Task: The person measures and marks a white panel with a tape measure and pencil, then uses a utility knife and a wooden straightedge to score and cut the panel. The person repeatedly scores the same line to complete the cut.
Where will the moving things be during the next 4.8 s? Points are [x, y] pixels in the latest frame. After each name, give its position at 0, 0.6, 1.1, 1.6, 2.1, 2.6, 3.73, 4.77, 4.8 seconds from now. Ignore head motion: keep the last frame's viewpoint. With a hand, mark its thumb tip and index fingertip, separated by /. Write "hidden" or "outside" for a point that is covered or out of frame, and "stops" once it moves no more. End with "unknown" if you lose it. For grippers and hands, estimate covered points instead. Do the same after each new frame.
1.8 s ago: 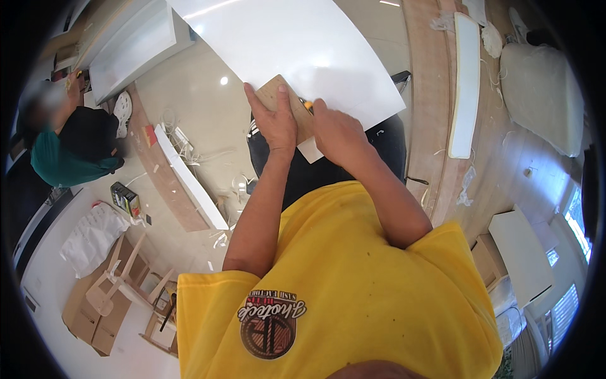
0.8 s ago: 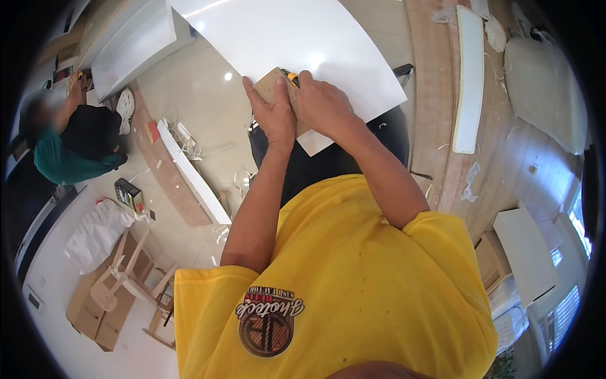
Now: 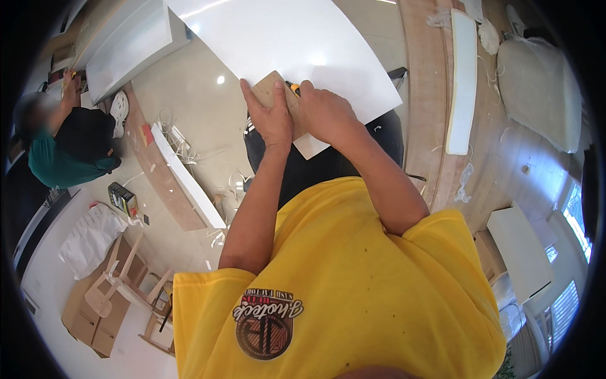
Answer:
yellow and black utility knife: [297, 90] [327, 134] [306, 82] [289, 78] [310, 106] [327, 132] [293, 82] [330, 122] [326, 114]
right hand: [304, 103]/[311, 101] [331, 146]/[338, 146] [307, 92]/[318, 93] [295, 92]/[304, 91] [319, 121]/[324, 118] [333, 146]/[337, 145] [299, 96]/[307, 94] [331, 133]/[340, 132] [326, 125]/[335, 125]

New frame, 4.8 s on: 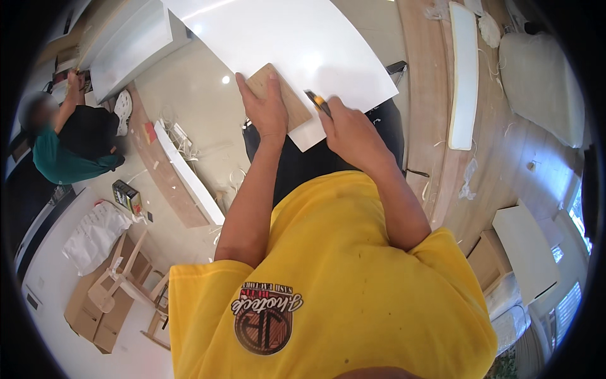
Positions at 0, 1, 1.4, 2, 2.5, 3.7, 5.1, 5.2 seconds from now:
yellow and black utility knife: [321, 103] [289, 74] [314, 110] [287, 70] [289, 75] [287, 73] [300, 89] [307, 92]
right hand: [321, 114]/[331, 114] [299, 88]/[305, 87] [325, 124]/[327, 119] [291, 82]/[300, 82] [297, 88]/[303, 85] [295, 86]/[302, 84] [308, 100]/[314, 97] [312, 101]/[319, 99]

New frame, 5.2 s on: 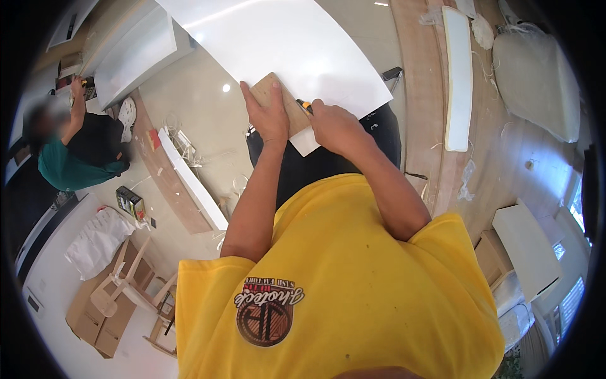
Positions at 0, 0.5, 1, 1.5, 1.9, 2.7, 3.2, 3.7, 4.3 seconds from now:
yellow and black utility knife: [308, 107] [290, 88] [289, 88] [313, 116] [315, 123] [344, 111] [327, 121] [337, 112] [320, 89]
wooden straightedge block: [281, 104] [280, 109] [281, 111] [283, 109] [281, 106] [279, 109] [284, 137] [260, 120] [251, 75]
large glossy white panel: [283, 48] [283, 48] [283, 48] [283, 48] [283, 48] [282, 58] [284, 75] [278, 69] [282, 59]
left hand: [277, 89]/[243, 90] [278, 90]/[244, 90] [277, 89]/[244, 90] [276, 87]/[243, 89] [274, 88]/[243, 88] [275, 92]/[245, 88] [280, 120]/[259, 112] [251, 101]/[230, 99] [243, 56]/[217, 63]
right hand: [312, 116]/[319, 114] [290, 97]/[301, 100] [295, 99]/[302, 99] [317, 127]/[324, 126] [326, 140]/[327, 135] [340, 122]/[350, 124] [326, 131]/[338, 130] [330, 123]/[343, 120] [311, 103]/[322, 98]

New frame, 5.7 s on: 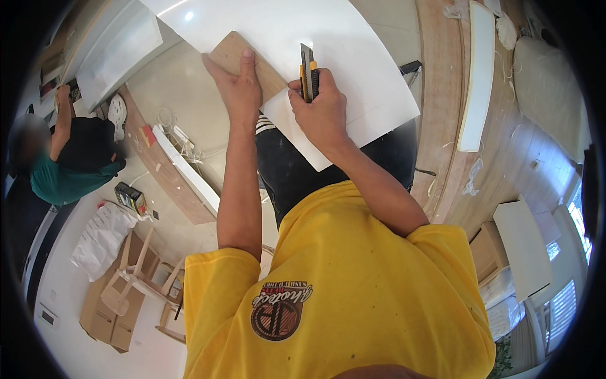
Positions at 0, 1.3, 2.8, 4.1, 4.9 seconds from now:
yellow and black utility knife: [309, 76] [317, 68] [304, 77] [302, 68] [257, 35]
large glossy white panel: [294, 57] [288, 49] [285, 44] stops
right hand: [293, 91]/[304, 85] [309, 65]/[311, 74] [302, 90]/[316, 90] [302, 80]/[315, 82] [266, 51]/[275, 49]

